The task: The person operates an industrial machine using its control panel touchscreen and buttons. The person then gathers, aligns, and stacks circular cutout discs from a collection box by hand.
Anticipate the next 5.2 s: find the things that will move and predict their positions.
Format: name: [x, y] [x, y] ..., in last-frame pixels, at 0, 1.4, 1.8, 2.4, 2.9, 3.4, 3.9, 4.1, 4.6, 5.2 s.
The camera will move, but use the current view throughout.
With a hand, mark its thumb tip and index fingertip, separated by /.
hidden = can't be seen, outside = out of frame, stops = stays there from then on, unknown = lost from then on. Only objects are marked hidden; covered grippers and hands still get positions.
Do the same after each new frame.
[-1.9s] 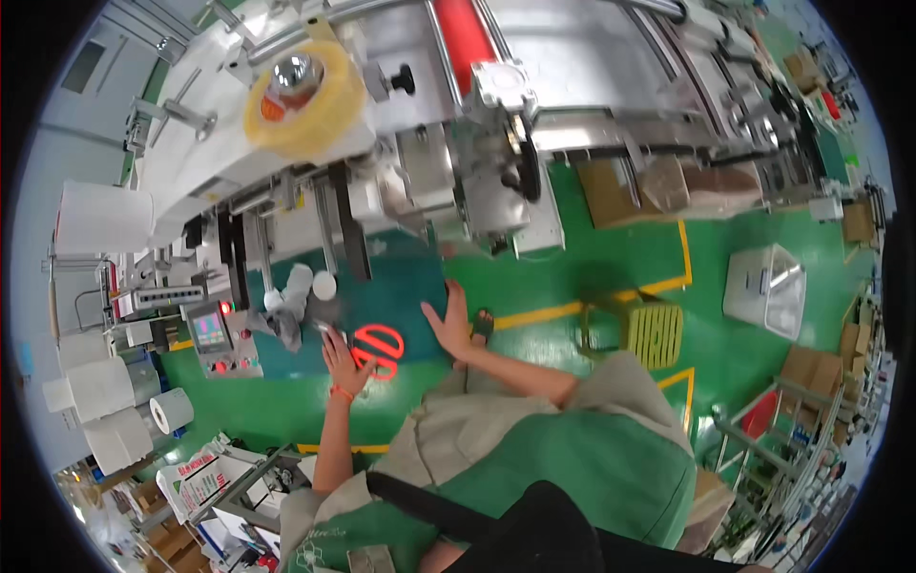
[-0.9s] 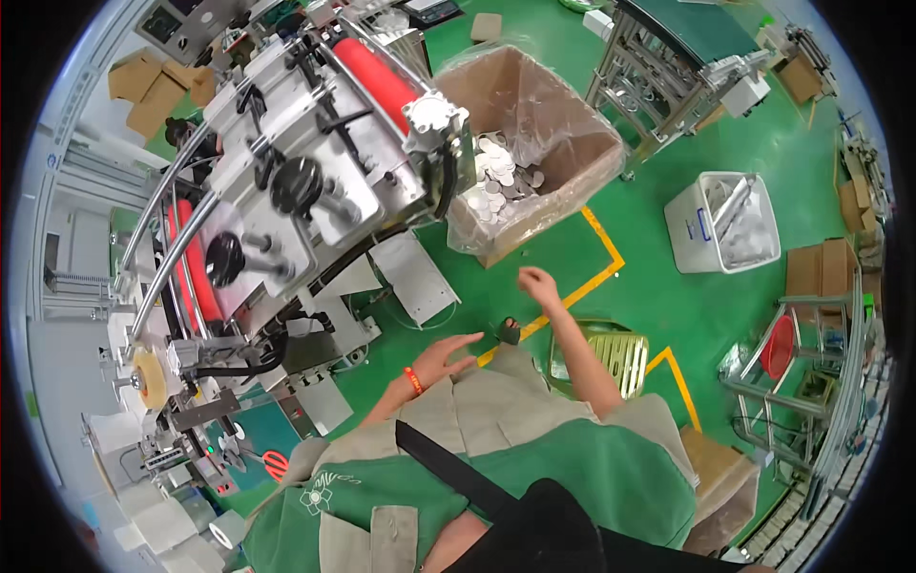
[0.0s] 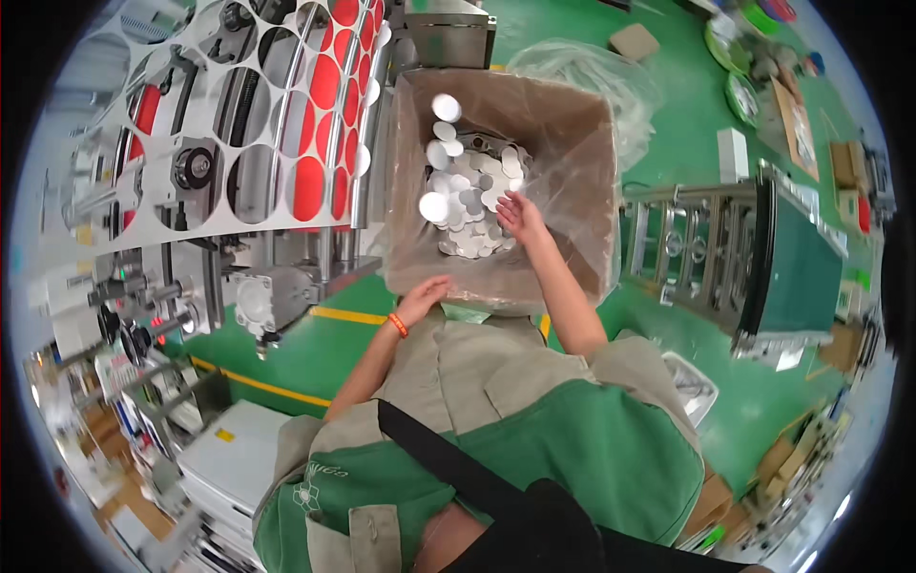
stack of white circular discs: hidden [451, 163] [461, 157] [455, 153] [495, 208] [493, 211] [452, 246] [442, 231] [425, 200] [489, 251]
left hand: [442, 287]/[448, 277] [416, 181]/[420, 162] [420, 173]/[432, 153] [412, 171]/[423, 146] [464, 204]/[486, 189] [462, 199]/[495, 184] [427, 233]/[445, 220] [415, 221]/[430, 210] [396, 194]/[412, 177] [472, 230]/[493, 229]
right hand: [515, 192]/[505, 190] [481, 130]/[457, 127] [480, 125]/[457, 123] [468, 117]/[446, 119] [498, 174]/[483, 179] [500, 190]/[501, 187] [493, 153]/[487, 150] [489, 140]/[470, 141] [445, 126]/[420, 139] [482, 220]/[475, 215]

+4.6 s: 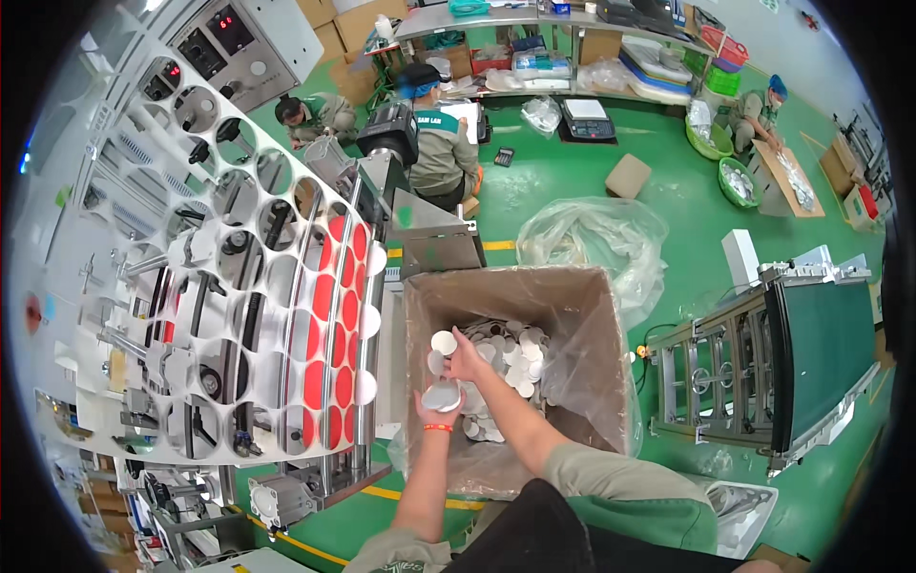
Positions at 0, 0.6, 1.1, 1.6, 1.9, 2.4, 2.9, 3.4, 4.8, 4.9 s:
stack of white circular discs: [442, 397] [506, 442] [503, 441] [487, 453] [503, 489] [502, 504] [472, 490] [478, 502] hidden hidden
left hand: [414, 391]/[428, 376] [488, 424]/[510, 421] [468, 416]/[507, 400] [474, 436]/[477, 406] [490, 464]/[491, 421] [486, 456]/[501, 450] [431, 463]/[466, 449] [461, 479]/[475, 443] unknown
right hand: [455, 326]/[432, 340] [494, 416]/[489, 411] [512, 438]/[514, 404] [515, 484]/[500, 471] [540, 476]/[532, 467] [513, 522]/[487, 504] [491, 514]/[472, 502] [464, 527]/[443, 477] unknown

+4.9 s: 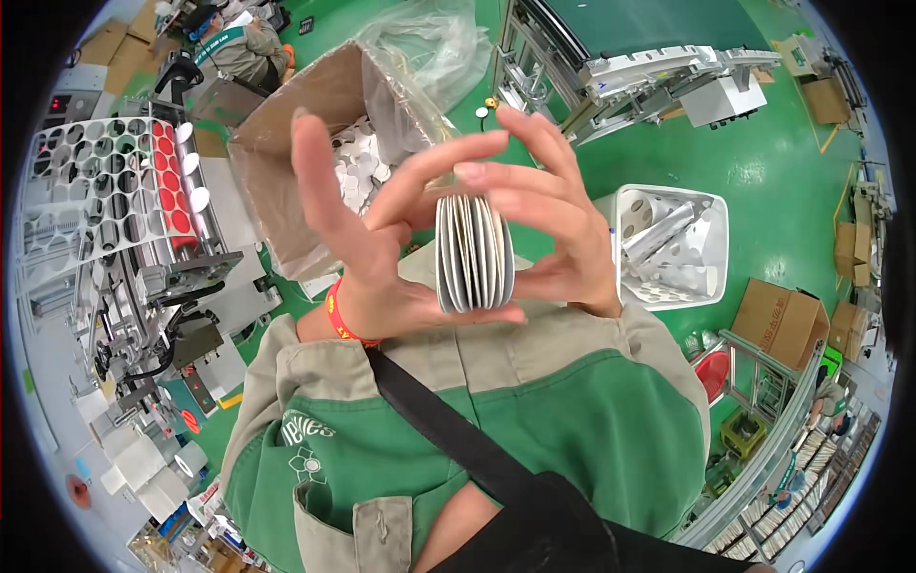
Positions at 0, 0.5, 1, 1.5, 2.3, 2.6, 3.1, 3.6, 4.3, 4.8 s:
stack of white circular discs: [474, 254] [355, 288] [340, 314] [334, 280] [320, 277] [330, 267] [321, 270] [326, 267] [319, 278] [324, 322]
left hand: [517, 314]/[302, 134] [435, 324]/[244, 215] [380, 344]/[323, 381] [365, 339]/[278, 171] [367, 270]/[262, 220] [362, 242]/[269, 227] [373, 326]/[268, 151] [384, 301]/[260, 174] [347, 300]/[244, 214] [340, 320]/[273, 302]
right hand: [474, 281]/[483, 198] [400, 302]/[386, 206] [360, 381]/[318, 113] [349, 297]/[278, 243] [368, 343]/[322, 157] [343, 333]/[312, 157] [341, 273]/[281, 206] [334, 256]/[288, 187] [330, 287]/[300, 257] [354, 340]/[290, 321]

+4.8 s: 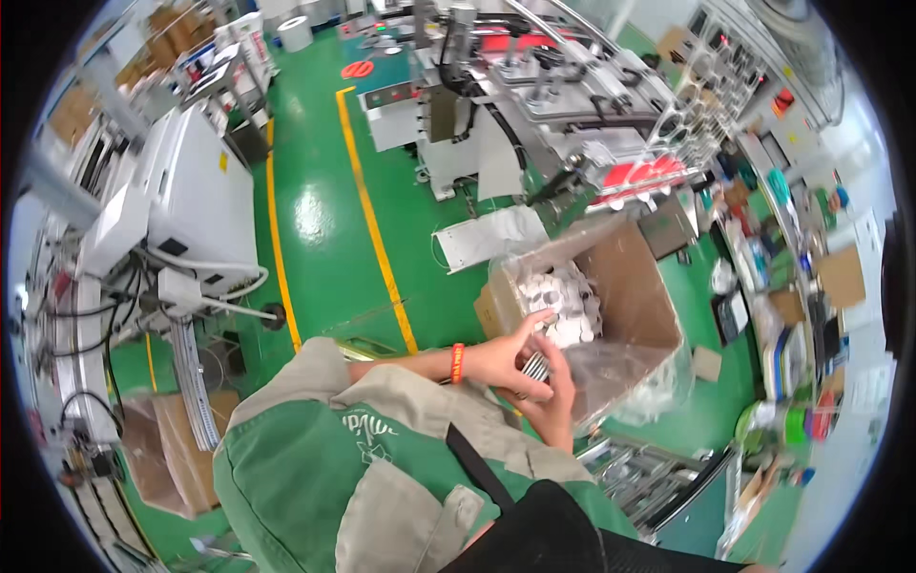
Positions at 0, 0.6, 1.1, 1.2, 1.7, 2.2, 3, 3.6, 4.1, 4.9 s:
stack of white circular discs: [534, 371] [612, 320] hidden hidden hidden hidden hidden hidden hidden hidden
left hand: [540, 394]/[552, 312] [434, 295]/[435, 249] [333, 196]/[342, 180] [332, 193]/[341, 177] [304, 99]/[311, 93] [302, 67]/[308, 63] [312, 32]/[318, 31] [329, 20]/[336, 20] [333, 13]/[340, 13] [335, 13]/[342, 13]
right hand: [504, 389]/[544, 339] [594, 329]/[635, 328] [448, 266]/[460, 259] [430, 263]/[439, 256] [362, 167]/[367, 165] [346, 96]/[347, 96] [333, 55]/[336, 56] [359, 24]/[359, 29] [398, 4]/[396, 7] [351, 34]/[353, 37]

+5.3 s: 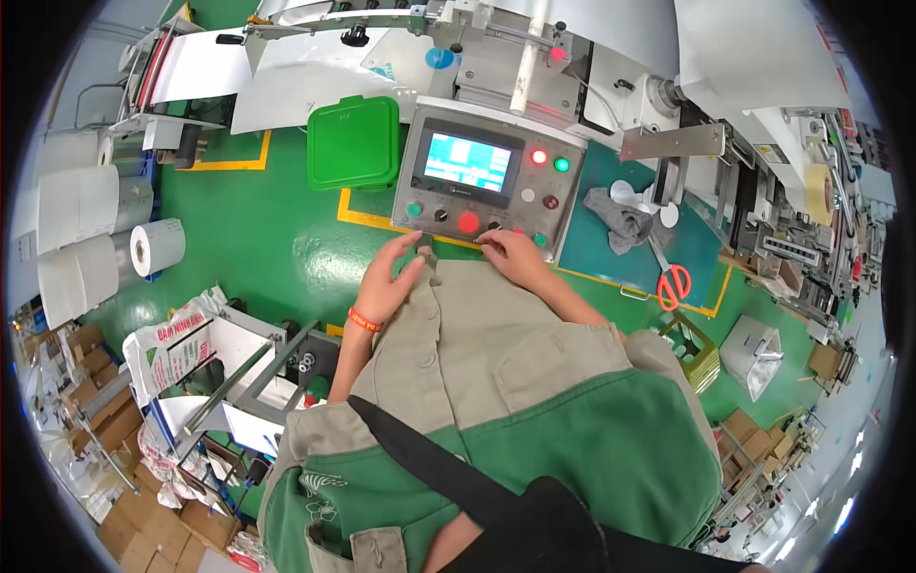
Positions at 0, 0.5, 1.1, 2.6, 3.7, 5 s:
right hand: [487, 248]/[483, 242] [483, 249]/[480, 242] [476, 215]/[462, 188] [457, 201]/[437, 175] [514, 179]/[505, 158] [495, 201]/[476, 177]

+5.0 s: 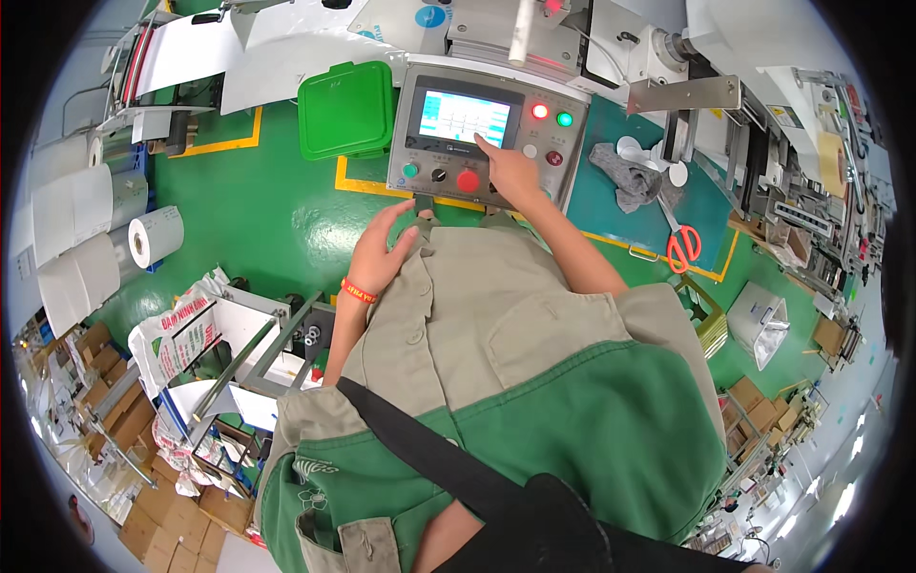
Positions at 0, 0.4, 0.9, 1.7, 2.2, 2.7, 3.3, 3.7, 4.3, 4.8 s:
right hand: [496, 160]/[475, 136] [498, 165]/[484, 137] [653, 217]/[673, 209] [706, 209]/[709, 206] [703, 207]/[705, 205] [706, 207]/[705, 203] [705, 206]/[703, 201] [706, 207]/[704, 202] [706, 208]/[706, 205] [705, 206]/[704, 209]

